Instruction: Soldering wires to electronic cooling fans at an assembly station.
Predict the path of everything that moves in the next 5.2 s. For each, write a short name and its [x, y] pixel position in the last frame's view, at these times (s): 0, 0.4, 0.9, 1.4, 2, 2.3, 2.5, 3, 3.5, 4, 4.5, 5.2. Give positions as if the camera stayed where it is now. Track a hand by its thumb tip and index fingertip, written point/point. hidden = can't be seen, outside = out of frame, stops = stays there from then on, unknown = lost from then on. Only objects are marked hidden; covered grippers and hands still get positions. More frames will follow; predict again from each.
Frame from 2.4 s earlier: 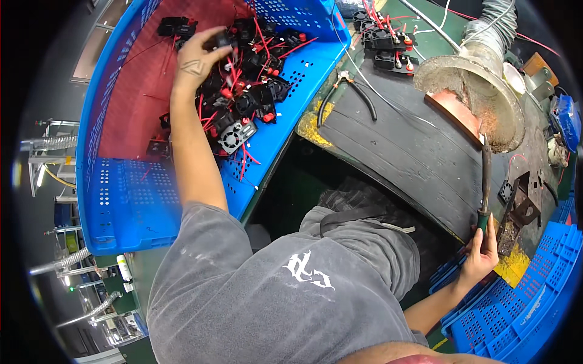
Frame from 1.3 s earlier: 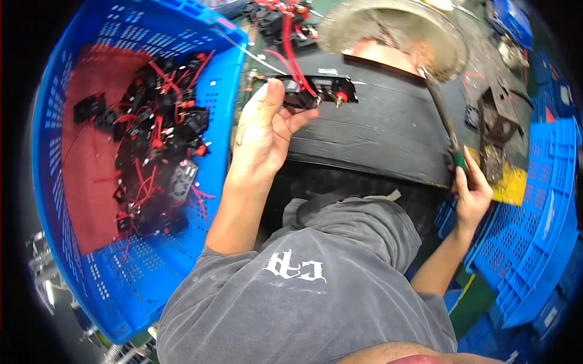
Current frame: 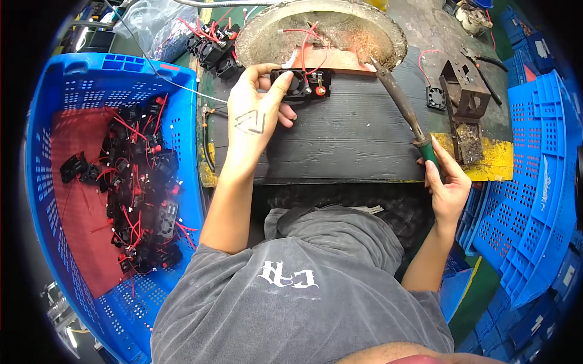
green-handled soldering iron: [409, 116] [410, 116] [413, 115] [414, 116] [415, 118] [414, 120] [415, 121] [416, 120] [425, 120] [434, 109] [424, 105] [426, 103]
black fan assembly with red wires: [302, 85] [321, 80] [321, 80] [326, 76] [327, 81] [328, 82] [329, 82] [323, 80] stops
silver solder wire: [196, 93] [196, 93] [196, 93] [196, 93] [196, 93] [196, 93] [196, 93] [228, 109] [232, 100] [235, 103] stops
left hand: [291, 75]/[280, 71] [299, 73]/[288, 66] [306, 88]/[314, 59] [313, 84]/[316, 56] [308, 89]/[318, 63] [311, 93]/[316, 63] [316, 94]/[314, 59] [278, 123]/[280, 111] [291, 94]/[302, 76] [300, 93]/[311, 72] [302, 93]/[312, 72] [297, 92]/[297, 71]
right hand: [428, 162]/[434, 138] [428, 161]/[435, 138] [431, 163]/[437, 138] [431, 164]/[437, 140] [430, 167]/[438, 144] [432, 169]/[439, 144] [432, 171]/[439, 147] [432, 171]/[440, 145] [453, 173]/[457, 142] [463, 160]/[464, 134] [459, 147]/[456, 122] [462, 143]/[459, 116]

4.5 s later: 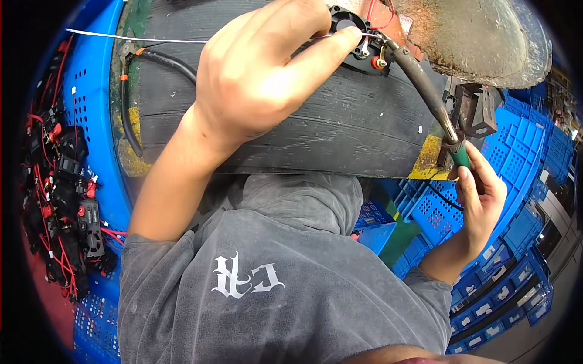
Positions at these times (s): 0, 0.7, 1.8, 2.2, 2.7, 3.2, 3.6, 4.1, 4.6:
silver solder wire: [196, 41] [191, 43] [196, 42] [197, 41] [196, 37] [193, 41] [209, 38] stops
left hand: [323, 48]/[369, 32] [320, 45]/[347, 18] [324, 46]/[366, 32] [325, 46]/[370, 33] [324, 39]/[372, 29] [321, 41]/[363, 31] [318, 48]/[350, 38] [314, 51]/[353, 39] [313, 53]/[355, 42]
right hand: [458, 168]/[463, 142] [460, 163]/[467, 138] [464, 165]/[472, 138] [464, 163]/[471, 136] [463, 159]/[472, 132] [464, 164]/[473, 137] [454, 167]/[463, 141] [448, 165]/[456, 139] [449, 163]/[456, 138]

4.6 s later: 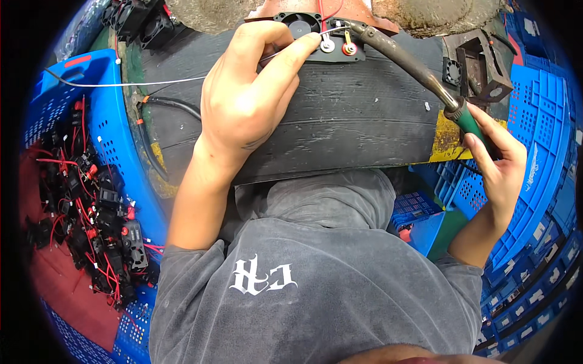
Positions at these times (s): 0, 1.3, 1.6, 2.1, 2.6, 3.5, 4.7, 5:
left hand: [286, 61]/[312, 38] [285, 62]/[311, 39] [283, 60]/[309, 36] [287, 62]/[313, 38] [296, 63]/[319, 40] [272, 49]/[297, 27] [268, 49]/[291, 28] [267, 47]/[289, 26]
right hand: [467, 137]/[468, 107] [472, 134]/[473, 103] [471, 132]/[473, 101] [481, 134]/[480, 100] [477, 135]/[477, 101] [477, 132]/[476, 98] [481, 141]/[481, 108] [480, 139]/[480, 107]

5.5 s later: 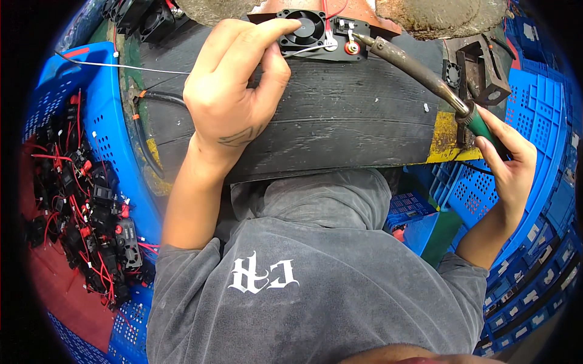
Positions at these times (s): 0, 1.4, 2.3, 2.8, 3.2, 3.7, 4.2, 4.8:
green-handled soldering iron: [438, 88] [438, 83] [433, 86] [434, 82] [433, 85] [432, 85] [430, 90] [416, 89]
silver solder wire: [183, 73] [184, 72] [185, 59] stops
left hand: [267, 41]/[293, 21] [269, 40]/[293, 21] [274, 42]/[285, 12] [266, 45]/[275, 13] [270, 45]/[278, 10] [268, 46]/[275, 9] [272, 51]/[283, 5] [291, 64]/[285, 17]
right hand: [479, 140]/[479, 109] [477, 132]/[477, 101] [469, 133]/[469, 104] [469, 127]/[468, 98] [467, 129]/[466, 101] [468, 129]/[467, 102] [468, 132]/[466, 105] [436, 141]/[440, 115]

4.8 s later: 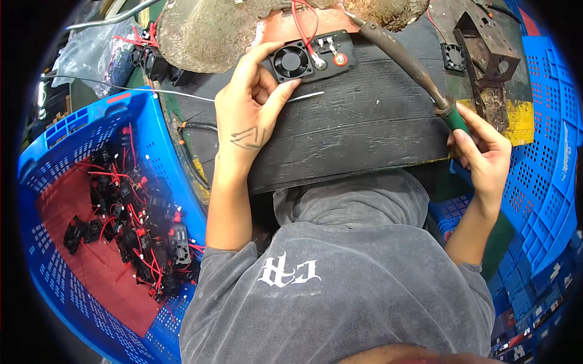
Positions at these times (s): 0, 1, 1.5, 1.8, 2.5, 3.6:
green-handled soldering iron: [424, 82] [407, 71] [407, 68] [407, 66] [415, 62] [414, 60]
black fan assembly with red wires: [313, 57] [110, 145] [135, 53] [142, 48] [145, 58] [145, 58]
left hand: [296, 84]/[278, 46] [124, 166]/[99, 143] [143, 53]/[130, 53] [148, 51]/[131, 54] [138, 167]/[136, 167] [88, 239]/[80, 222]
right hand: [455, 133]/[455, 103] [443, 122]/[440, 96] unknown

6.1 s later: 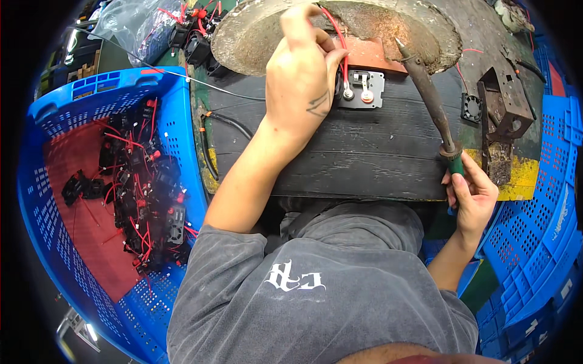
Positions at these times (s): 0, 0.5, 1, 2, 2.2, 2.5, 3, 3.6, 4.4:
black fan assembly with red wires: [351, 89] [350, 89] [351, 91] [342, 73] [345, 77] [344, 79] [345, 80] [344, 80] [348, 83]
left hand: [337, 51]/[328, 34] [340, 105]/[348, 69] [333, 111]/[353, 81] [323, 93]/[335, 69] [323, 97]/[338, 73] [323, 99]/[341, 75] [324, 96]/[339, 74] [320, 96]/[340, 71] [327, 104]/[343, 76]

